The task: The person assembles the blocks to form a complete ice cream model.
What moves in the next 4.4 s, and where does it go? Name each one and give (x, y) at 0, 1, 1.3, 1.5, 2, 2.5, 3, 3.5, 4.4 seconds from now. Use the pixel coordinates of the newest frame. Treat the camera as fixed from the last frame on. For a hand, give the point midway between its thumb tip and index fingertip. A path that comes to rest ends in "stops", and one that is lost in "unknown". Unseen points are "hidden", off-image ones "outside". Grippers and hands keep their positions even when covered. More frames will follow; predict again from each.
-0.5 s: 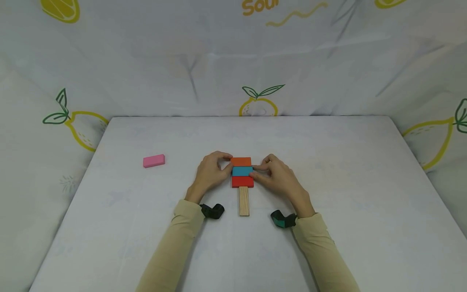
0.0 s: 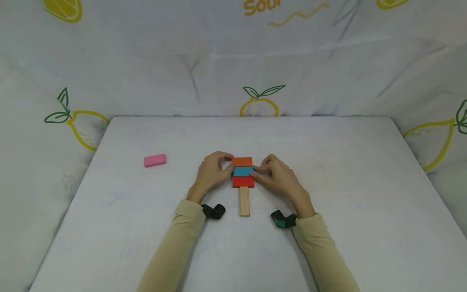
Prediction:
left hand: (238, 162) (239, 162) (239, 161) (239, 162) (239, 162) (236, 162) (201, 159) (164, 159) (148, 162)
right hand: (259, 172) (259, 173) (259, 171) (259, 167) (257, 162) stops

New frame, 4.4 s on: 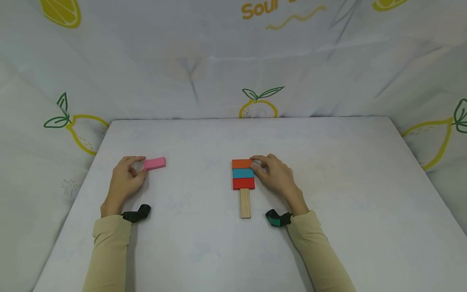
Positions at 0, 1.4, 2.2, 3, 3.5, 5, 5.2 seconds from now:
pink rectangular block: (155, 163) (160, 161) (183, 157) (209, 155) (219, 155) (226, 156) (227, 156)
left hand: (148, 165) (155, 163) (179, 158) (206, 156) (216, 156) (221, 155) (222, 156)

